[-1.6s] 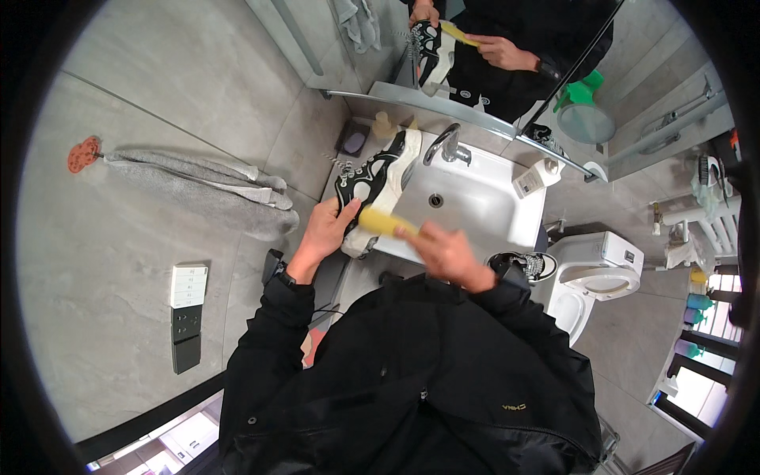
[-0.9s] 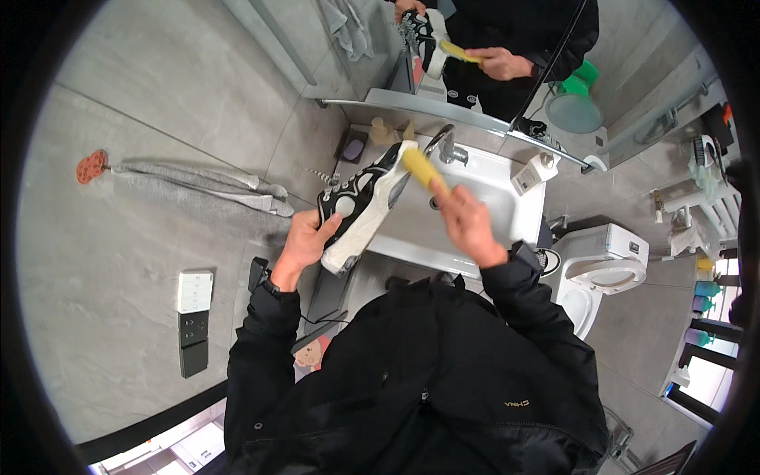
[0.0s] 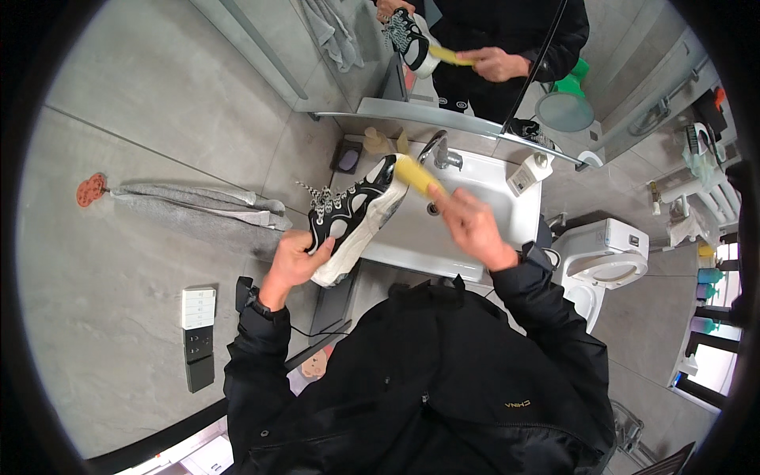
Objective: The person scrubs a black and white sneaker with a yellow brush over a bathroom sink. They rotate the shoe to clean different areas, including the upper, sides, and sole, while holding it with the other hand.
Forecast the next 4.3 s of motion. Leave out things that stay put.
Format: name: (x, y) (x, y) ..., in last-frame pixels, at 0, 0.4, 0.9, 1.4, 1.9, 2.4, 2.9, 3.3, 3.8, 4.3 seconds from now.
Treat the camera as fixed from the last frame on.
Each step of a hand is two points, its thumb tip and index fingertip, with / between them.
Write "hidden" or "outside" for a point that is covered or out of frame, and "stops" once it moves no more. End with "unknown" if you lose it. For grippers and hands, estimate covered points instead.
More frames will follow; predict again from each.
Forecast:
black and white sneaker: (356, 216) (357, 211) (358, 198) (362, 197) (359, 198) (351, 226) (360, 188) (358, 176) (350, 174) (342, 177)
yellow scrub brush: (419, 178) (390, 229) (385, 214) (376, 210) (378, 211) (426, 173) (394, 205) (382, 230) (384, 230) (380, 212)
left hand: (332, 239)/(316, 251) (330, 224)/(328, 234) (325, 205)/(335, 211) (330, 205)/(339, 210) (329, 209)/(335, 218) (316, 241)/(308, 249) (342, 202)/(340, 212) (347, 185)/(348, 194) (341, 174)/(342, 190) (331, 168)/(339, 182)
right hand: (444, 213)/(431, 188) (429, 239)/(404, 228) (418, 232)/(396, 215) (411, 228)/(390, 213) (413, 224)/(391, 213) (451, 205)/(438, 182) (422, 233)/(402, 210) (415, 238)/(394, 223) (418, 245)/(392, 234) (409, 238)/(389, 219)

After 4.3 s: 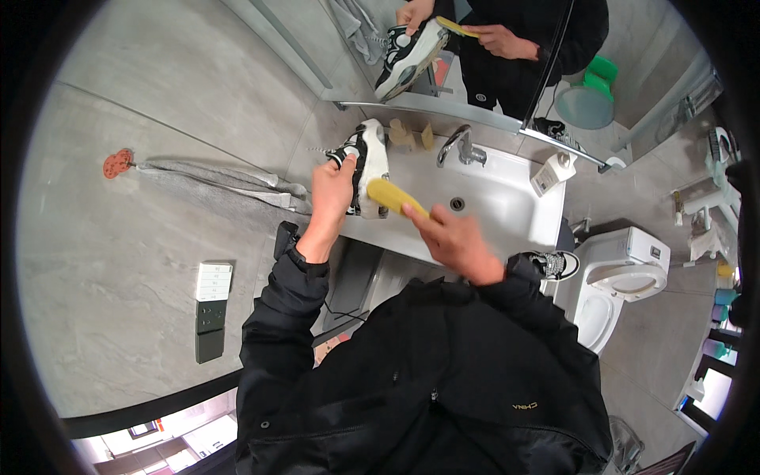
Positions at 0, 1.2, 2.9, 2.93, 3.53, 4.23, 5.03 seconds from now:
black and white sneaker: (362, 164) (377, 183) (421, 229) (421, 229) (422, 226) (420, 228) (416, 228)
yellow scrub brush: (397, 199) (419, 176) (465, 186) (471, 186) (430, 194) (450, 194) (477, 192)
left hand: (352, 155)/(359, 169) (392, 203)/(392, 183) (432, 252)/(441, 243) (432, 253)/(441, 245) (439, 247)/(443, 250) (430, 249)/(439, 243) (422, 249)/(427, 242)
right hand: (425, 228)/(404, 207) (422, 208)/(425, 186) (476, 224)/(479, 200) (473, 225)/(476, 201) (436, 237)/(436, 210) (454, 232)/(452, 210) (470, 228)/(469, 208)

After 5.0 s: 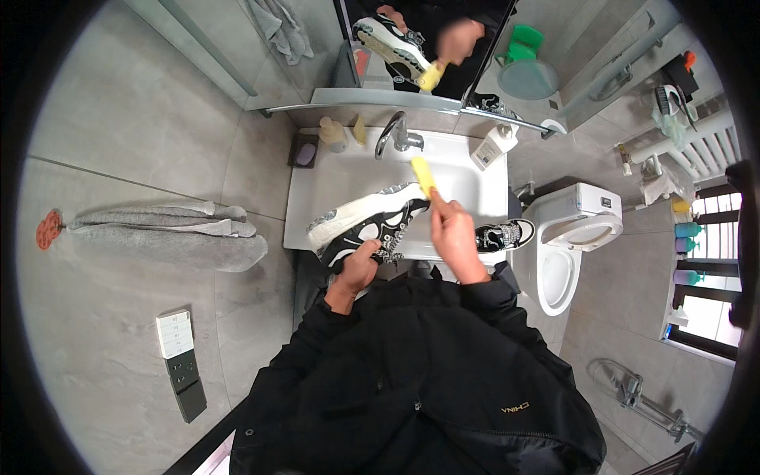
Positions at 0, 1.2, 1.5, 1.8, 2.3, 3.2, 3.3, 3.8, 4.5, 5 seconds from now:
black and white sneaker: (366, 227) (367, 234) (367, 236) (362, 236) (351, 226) (342, 241) (340, 243) (340, 246) stops
yellow scrub brush: (425, 179) (400, 200) (397, 202) (408, 197) (387, 199) (407, 214) (401, 221) (382, 226) (377, 222) (387, 234)
left hand: (376, 247)/(380, 239) (383, 247)/(388, 235) (386, 249)/(388, 236) (376, 249)/(379, 229) (354, 259)/(362, 246) (321, 237)/(328, 235) (320, 237)/(327, 235) (334, 232)/(335, 240) stops
right hand: (423, 217)/(419, 197) (400, 233)/(392, 219) (402, 237)/(394, 219) (420, 225)/(416, 216) (418, 227)/(411, 208) (417, 230)/(414, 224) (411, 234)/(407, 228) (392, 244)/(390, 235) (392, 243)/(386, 231) (397, 249)/(391, 236)

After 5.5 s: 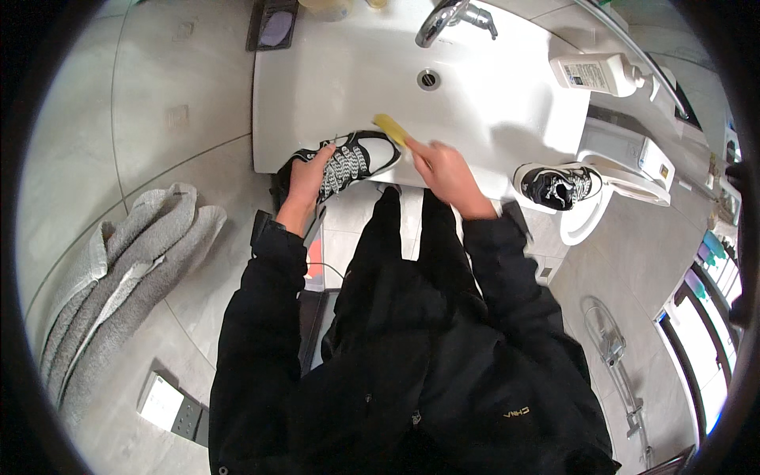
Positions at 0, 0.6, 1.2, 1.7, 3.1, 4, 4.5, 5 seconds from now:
black and white sneaker: (341, 166) (340, 166) (341, 163) (340, 159) (378, 156) (428, 188) (276, 125) (262, 115)
yellow scrub brush: (395, 133) (411, 144) (406, 169) (411, 135) (501, 169) (641, 149) (617, 205) (620, 241)
left hand: (333, 146)/(332, 154) (331, 145)/(331, 153) (328, 143)/(330, 151) (325, 143)/(329, 150) (333, 136)/(324, 146) (336, 97)/(382, 115) (260, 122)/(253, 130) (272, 129)/(247, 142)
right hand: (420, 161)/(411, 142) (432, 164)/(421, 147) (401, 193)/(407, 171) (398, 179)/(407, 161) (516, 211)/(523, 183) (602, 210)/(642, 210) (630, 229)/(615, 195) (621, 260)/(617, 241)

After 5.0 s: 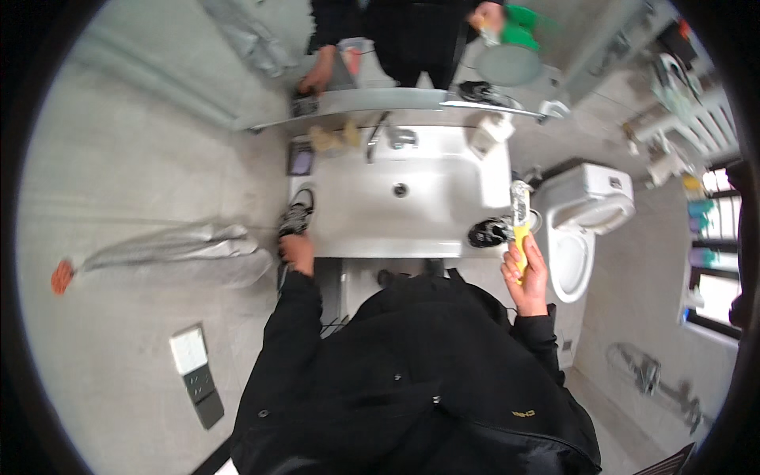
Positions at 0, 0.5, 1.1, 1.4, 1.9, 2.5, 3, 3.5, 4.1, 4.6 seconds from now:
black and white sneaker: (496, 232) (506, 227) (504, 218) (450, 214) (429, 228) (401, 223) (396, 215) (392, 214) (391, 223) (383, 222)
yellow scrub brush: (520, 226) (591, 270) (597, 250) (557, 223) (565, 175) (464, 168) (458, 160) (450, 164) (397, 203) (398, 196)
left hand: (302, 230)/(285, 238) (502, 245)/(492, 238) (491, 214)/(493, 213) (412, 213)/(428, 210) (398, 236)/(416, 213) (438, 231)/(434, 210) (426, 226)/(421, 202) (421, 225)/(416, 201) (418, 234)/(417, 211) (415, 227)/(414, 207)
right hand: (530, 238)/(519, 227) (594, 286)/(588, 281) (600, 268)/(594, 263) (566, 238)/(555, 226) (566, 200)/(562, 174) (471, 202)/(476, 178) (462, 191)/(465, 170) (450, 198)/(449, 176) (443, 219)/(420, 200) (430, 224)/(416, 204)

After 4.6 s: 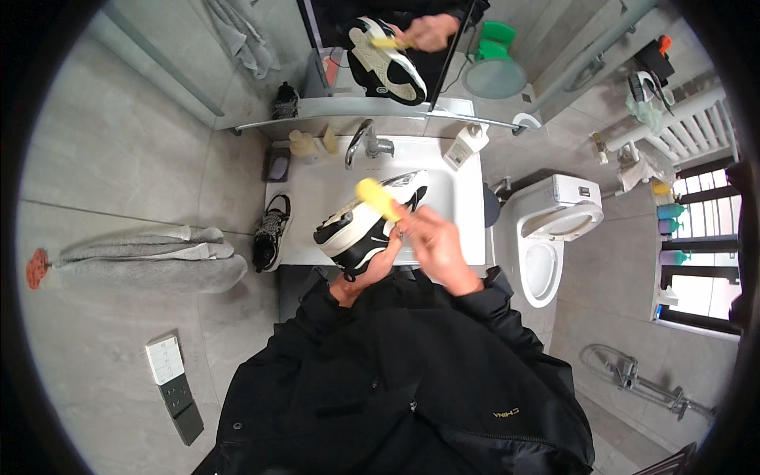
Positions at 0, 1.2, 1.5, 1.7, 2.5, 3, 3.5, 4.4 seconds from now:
black and white sneaker: (368, 224) (364, 230) (360, 232) (360, 233) (372, 222) (369, 213) (354, 207) (362, 211)
yellow scrub brush: (381, 201) (428, 180) (389, 197) (410, 187) (347, 222) (363, 206) (363, 202) (364, 180)
left hand: (397, 231)/(396, 212) (387, 239)/(389, 227) (389, 238)/(389, 225) (393, 243)/(388, 220) (389, 251)/(398, 242) (394, 227)/(392, 214) (387, 220)/(384, 205) (392, 212)/(384, 200)
right hand: (411, 228)/(399, 208) (431, 213)/(434, 193) (413, 220)/(410, 197) (413, 223)/(408, 200) (383, 235)/(376, 213) (388, 227)/(381, 203) (384, 221)/(378, 194) (385, 213)/(377, 186)

